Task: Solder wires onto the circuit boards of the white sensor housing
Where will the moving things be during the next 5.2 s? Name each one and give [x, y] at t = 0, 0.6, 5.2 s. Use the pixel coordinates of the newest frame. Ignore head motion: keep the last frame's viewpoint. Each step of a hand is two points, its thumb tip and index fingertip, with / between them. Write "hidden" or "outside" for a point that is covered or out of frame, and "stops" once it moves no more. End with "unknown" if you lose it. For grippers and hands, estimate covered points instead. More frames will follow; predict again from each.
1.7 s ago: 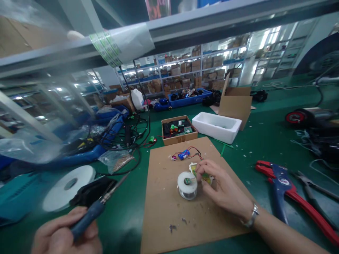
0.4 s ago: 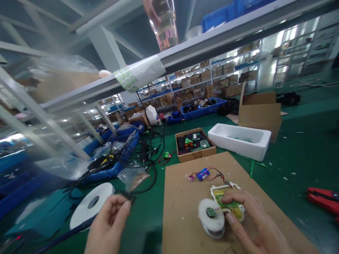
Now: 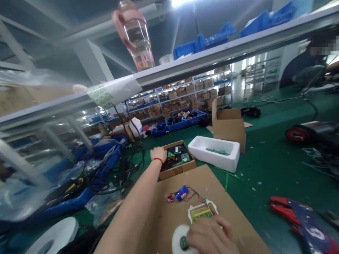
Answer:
white sensor housing: [202, 214] hidden [190, 220]
black heat-shrink sleeve: hidden [169, 164] [185, 248]
left hand: [168, 151]/[165, 152] [170, 158]/[169, 158] outside/[185, 235]

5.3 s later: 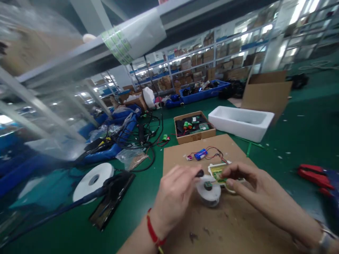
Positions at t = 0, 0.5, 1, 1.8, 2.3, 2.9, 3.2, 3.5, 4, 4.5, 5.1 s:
white sensor housing: [221, 174] [224, 172] [223, 172] [223, 171] [223, 172] [236, 186] [234, 184] [235, 186] [232, 180] [240, 175] [224, 152]
black heat-shrink sleeve: [199, 174] [196, 180] [195, 183] [198, 180] [204, 182] [221, 175] [225, 164] [224, 165] [228, 169] [240, 166] [217, 147]
left hand: [199, 182]/[205, 170] [191, 179]/[197, 177] [197, 189]/[200, 184] [200, 185]/[202, 179] [206, 187]/[207, 179] [224, 181]/[229, 171] [229, 168]/[225, 158] [229, 169]/[230, 158] [228, 156]/[227, 158] [241, 155]/[238, 157] [219, 136]/[216, 139]
right hand: [223, 181]/[221, 179] [216, 185]/[216, 186] [219, 181]/[218, 183] [219, 179]/[218, 180] [221, 182]/[217, 176] [227, 178]/[217, 164] [228, 174]/[221, 168] [227, 175]/[219, 163] [230, 177]/[228, 170] [239, 153]/[236, 155] [227, 165]/[232, 147]

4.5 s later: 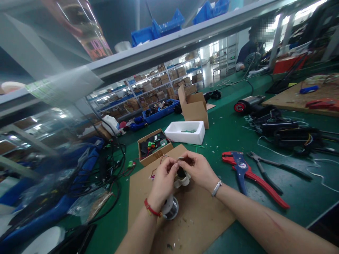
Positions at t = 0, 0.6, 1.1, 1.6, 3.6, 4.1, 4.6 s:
white sensor housing: [182, 180] [170, 164] [135, 186] [154, 221] hidden hidden hidden
black heat-shrink sleeve: [181, 172] [164, 162] hidden hidden hidden hidden hidden
black plastic assembly with wires: [283, 129] [283, 129] [283, 129] [283, 129] [282, 129] [263, 125] [219, 125]
left hand: [179, 164]/[180, 165] [162, 153]/[162, 156] [130, 164]/[129, 168] [156, 204]/[152, 217] [152, 221]/[156, 208] [148, 220]/[154, 206] [138, 227]/[145, 215]
right hand: [178, 162]/[178, 164] [177, 174]/[178, 157] [182, 174]/[182, 174] [172, 189]/[163, 189] [292, 124]/[302, 128] [269, 95]/[268, 101] [233, 91]/[229, 99]

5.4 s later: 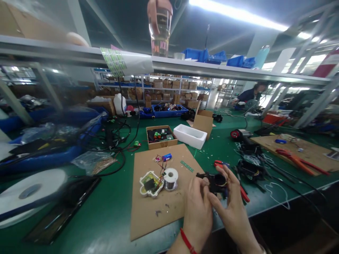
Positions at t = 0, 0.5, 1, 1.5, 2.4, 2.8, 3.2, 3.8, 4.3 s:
black plastic assembly with wires: [215, 184] [195, 184] [195, 184] [198, 165] stops
left hand: [207, 185]/[209, 190] [196, 186]/[202, 191] [177, 180]/[183, 171] [166, 175]/[168, 177] [164, 183]/[170, 177] [166, 179]/[171, 175] [167, 181]/[172, 180] [170, 176]/[176, 164] [170, 172]/[172, 170]
right hand: [210, 189]/[223, 167] [208, 179]/[209, 172] [210, 153]/[205, 159] [184, 159]/[184, 166] [178, 180]/[176, 178] [177, 187]/[182, 183] [182, 167]/[182, 173] [175, 173]/[176, 182] [175, 173]/[174, 173]

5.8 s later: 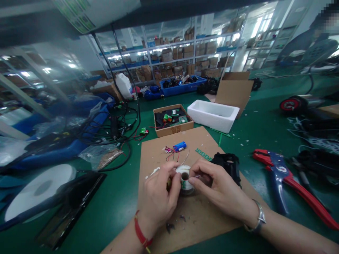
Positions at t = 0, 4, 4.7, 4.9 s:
blue soldering iron: [42, 205] hidden [166, 174] [165, 175]
small green circuit board: [184, 185] hidden [181, 175] [180, 175]

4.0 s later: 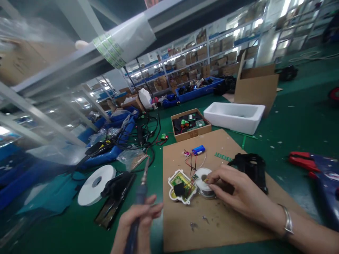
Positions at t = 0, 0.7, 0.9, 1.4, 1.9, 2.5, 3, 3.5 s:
small green circuit board: hidden [200, 176] [199, 177] [205, 182] [204, 186] [206, 186] [204, 186] [204, 185]
right hand: [212, 185]/[211, 187] [215, 180]/[216, 183] [213, 178]/[214, 181] [214, 184]/[213, 184] [213, 185]/[211, 188] stops

